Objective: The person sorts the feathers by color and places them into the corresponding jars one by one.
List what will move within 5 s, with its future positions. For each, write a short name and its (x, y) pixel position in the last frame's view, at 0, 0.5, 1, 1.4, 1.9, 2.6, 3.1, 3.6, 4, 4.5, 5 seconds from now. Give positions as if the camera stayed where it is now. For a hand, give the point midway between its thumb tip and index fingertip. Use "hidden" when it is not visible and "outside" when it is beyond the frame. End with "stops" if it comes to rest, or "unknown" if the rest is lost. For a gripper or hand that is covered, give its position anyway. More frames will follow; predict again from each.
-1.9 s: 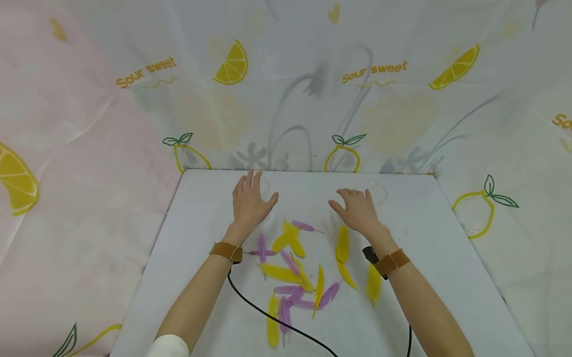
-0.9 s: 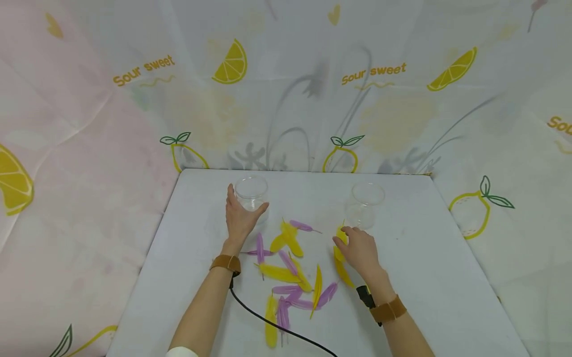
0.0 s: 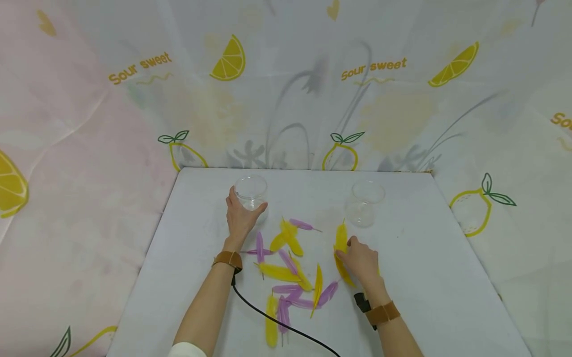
yellow feather: (341, 239) (339, 235) (335, 231) (317, 208) (279, 187) (250, 205) (255, 205) (253, 198) stops
right hand: (340, 251) (341, 249) (343, 246) (333, 220) (296, 194) (261, 201) (260, 198) (298, 210) (303, 241) (295, 252) (293, 251)

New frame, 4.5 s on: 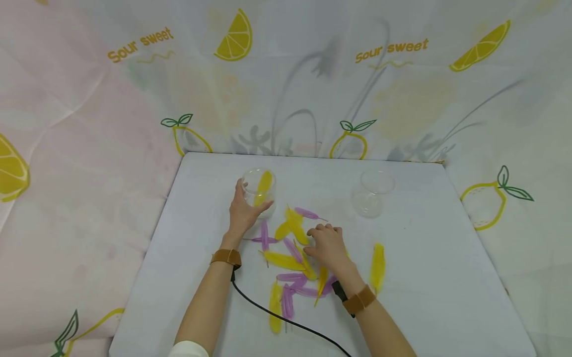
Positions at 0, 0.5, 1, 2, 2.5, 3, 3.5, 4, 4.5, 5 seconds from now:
yellow feather: (297, 226) (295, 224) (296, 220) (274, 176) (263, 182) (268, 180) stops
yellow feather: (283, 230) (283, 230) (283, 230) (283, 230) (283, 230) (283, 230) (283, 230) (285, 229) (285, 229) (288, 214)
right hand: (301, 243) (299, 242) (301, 235) (279, 178) (265, 183) (269, 178) (281, 188) (287, 223) (291, 224) (296, 211)

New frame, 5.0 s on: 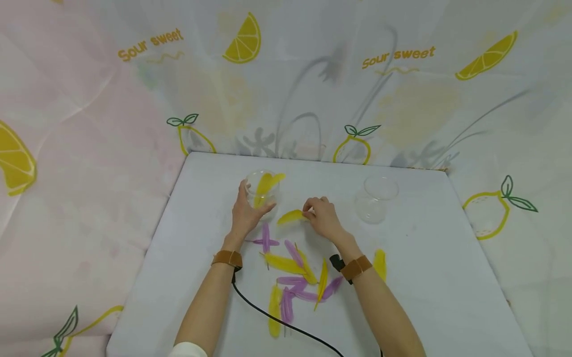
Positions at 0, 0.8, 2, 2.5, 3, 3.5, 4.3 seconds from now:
yellow feather: (291, 216) (269, 184) hidden hidden hidden hidden hidden
yellow feather: (283, 263) (283, 263) (283, 263) (283, 263) (277, 263) (278, 261) (285, 188)
right hand: (298, 213) (270, 178) (281, 195) (284, 259) (279, 268) (275, 260) (282, 188)

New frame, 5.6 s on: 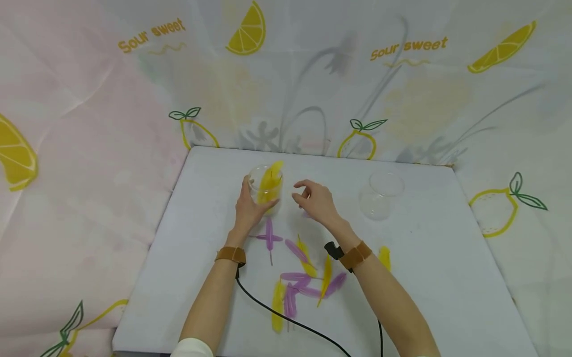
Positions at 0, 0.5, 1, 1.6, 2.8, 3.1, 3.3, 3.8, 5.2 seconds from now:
yellow feather: (306, 259) (306, 259) (307, 262) (304, 249) (269, 184) (265, 189) (264, 191) (267, 189) hidden
right hand: (288, 192) (300, 243) (297, 248) (296, 233) (268, 169) (262, 176) (261, 181) (273, 184) (347, 254)

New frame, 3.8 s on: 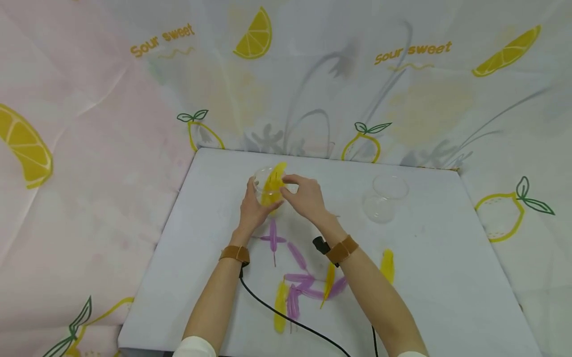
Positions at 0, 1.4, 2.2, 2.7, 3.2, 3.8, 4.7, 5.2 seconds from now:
yellow feather: hidden (352, 249) (351, 245) (354, 237) (334, 209) (280, 178) hidden hidden
right hand: (277, 185) (350, 256) (348, 248) (353, 241) (332, 205) (282, 172) (292, 192) (354, 228)

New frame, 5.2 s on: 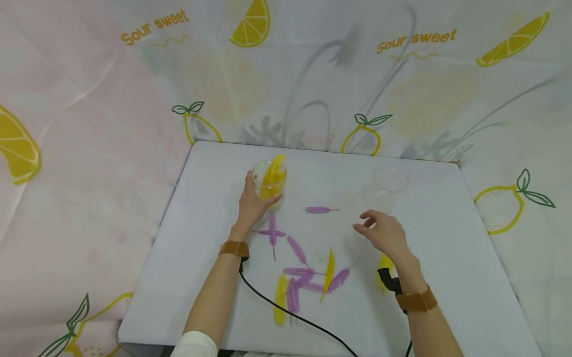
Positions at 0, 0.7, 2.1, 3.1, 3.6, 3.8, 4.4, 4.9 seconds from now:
yellow feather: (385, 268) (385, 268) (374, 235) (302, 167) (275, 172) (273, 176) (275, 178) hidden
right hand: (353, 222) (387, 252) (371, 226) (304, 159) (279, 165) (272, 173) (280, 177) (326, 220)

